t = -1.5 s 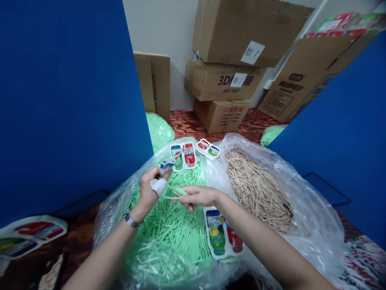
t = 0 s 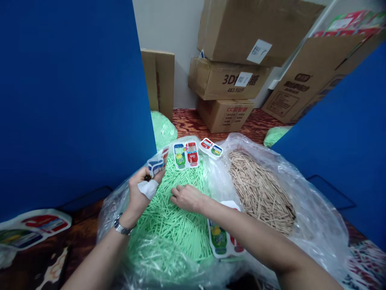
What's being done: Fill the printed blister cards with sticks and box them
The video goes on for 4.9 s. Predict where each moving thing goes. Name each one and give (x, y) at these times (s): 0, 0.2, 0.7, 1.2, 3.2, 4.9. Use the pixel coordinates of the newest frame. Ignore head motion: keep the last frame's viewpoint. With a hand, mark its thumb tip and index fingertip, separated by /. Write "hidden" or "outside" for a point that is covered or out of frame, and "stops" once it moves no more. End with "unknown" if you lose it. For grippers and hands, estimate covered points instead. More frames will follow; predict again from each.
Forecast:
printed soda-design pouch: (158, 164) (157, 164) (191, 182) (191, 187) (188, 154) (190, 154)
printed soda-design pouch: (226, 234) (226, 234) (226, 234) (226, 234) (231, 213) (236, 216)
bunch of green sticks: (210, 174) (215, 171) (229, 161) (208, 170) hidden hidden
left hand: (163, 173)/(158, 175) (164, 173)/(159, 173) (194, 193)/(187, 197) (192, 193)/(190, 200) (193, 169)/(187, 157) (243, 232)/(236, 228)
right hand: (176, 199)/(178, 201) (184, 186)/(184, 189) (230, 157)/(221, 158) (203, 172)/(196, 170) (233, 203)/(238, 202) (245, 171)/(247, 169)

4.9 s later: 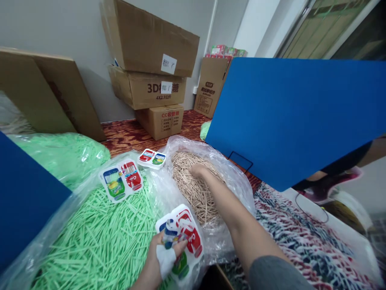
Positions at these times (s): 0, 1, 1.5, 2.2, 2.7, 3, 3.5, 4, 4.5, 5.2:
printed soda-design pouch: (176, 231) (175, 230) (176, 231) (176, 231) (178, 226) (178, 227) (173, 225) (170, 227) stops
left hand: (187, 242)/(184, 238) (183, 236)/(180, 234) (184, 236)/(181, 234) (187, 240)/(182, 236) (184, 235)/(182, 229) (183, 237)/(182, 227) (179, 236)/(177, 228) (174, 228)/(172, 228) (171, 227)/(171, 229) (174, 232)/(169, 237)

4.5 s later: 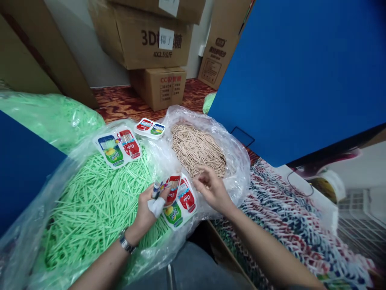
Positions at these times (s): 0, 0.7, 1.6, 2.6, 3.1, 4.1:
printed soda-design pouch: (166, 189) (165, 190) (161, 189) (131, 187) (166, 194) (169, 191)
left hand: (168, 191)/(168, 193) (171, 195)/(166, 199) (168, 192)/(166, 191) (150, 189)/(147, 181) (175, 191)/(175, 184) (179, 201)/(177, 197)
right hand: (195, 184)/(195, 173) (186, 184)/(182, 176) (194, 220)/(193, 221) (180, 208)/(174, 198) (187, 207)/(182, 201) (198, 179)/(206, 166)

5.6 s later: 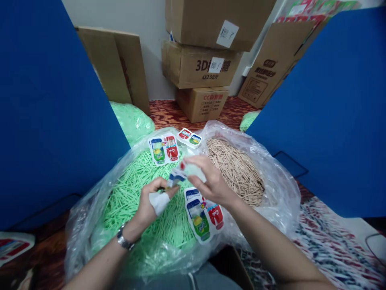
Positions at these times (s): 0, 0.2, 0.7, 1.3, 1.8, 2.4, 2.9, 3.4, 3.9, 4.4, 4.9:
printed soda-design pouch: (181, 172) (139, 160) (138, 163) (133, 161) (137, 163) (140, 164) (138, 162) (150, 167) (157, 172) (165, 172) (162, 174)
bunch of green sticks: hidden hidden hidden hidden hidden hidden hidden (180, 153) (184, 142) (184, 138) (174, 154)
left hand: (175, 188)/(166, 194) (149, 176)/(140, 181) (145, 176)/(140, 178) (142, 174)/(138, 177) (145, 174)/(141, 176) (149, 176)/(145, 177) (144, 174)/(142, 173) (153, 180)/(146, 187) (159, 186)/(150, 193) (165, 187)/(161, 192) (163, 187)/(161, 190)
right hand: (191, 174)/(186, 165) (176, 181)/(172, 172) (157, 202)/(159, 202) (156, 192)/(158, 193) (175, 179)/(172, 179) (169, 183)/(170, 183) (168, 173)/(166, 173) (176, 155)/(174, 158) (179, 150)/(175, 151) (175, 147)/(170, 149) (170, 156)/(163, 156)

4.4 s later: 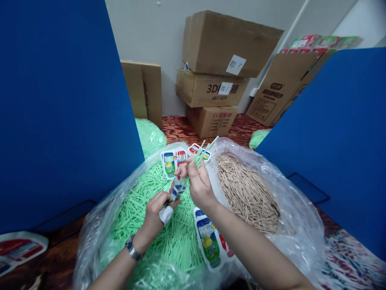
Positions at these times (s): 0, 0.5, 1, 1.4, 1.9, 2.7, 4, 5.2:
printed soda-design pouch: (178, 185) (175, 187) (173, 189) (174, 190) (178, 186) (181, 191) (185, 194) (187, 204)
bunch of green sticks: (201, 155) (190, 169) hidden hidden hidden hidden hidden hidden
left hand: (177, 201)/(173, 205) (175, 200)/(173, 204) (175, 202)/(174, 200) (166, 196)/(168, 201) (176, 194)/(172, 188) (173, 194)/(167, 193) (181, 204)/(179, 191) (180, 212)/(184, 204)
right hand: (192, 163)/(187, 164) (187, 171)/(180, 171) (181, 174)/(172, 167) (185, 174)/(181, 176) (192, 176)/(187, 178) (193, 181)/(189, 179) (201, 190)/(197, 188) (200, 209)/(197, 198)

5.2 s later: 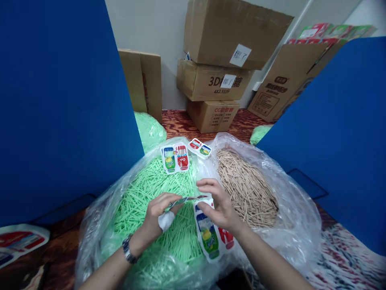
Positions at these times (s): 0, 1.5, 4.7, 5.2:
printed soda-design pouch: (187, 199) (184, 201) (176, 165) (176, 159)
left hand: (179, 206)/(184, 199) (174, 206)/(178, 200) (166, 162)/(162, 156) (168, 155)/(164, 149)
right hand: (200, 203)/(197, 193) (199, 215)/(197, 186) unknown

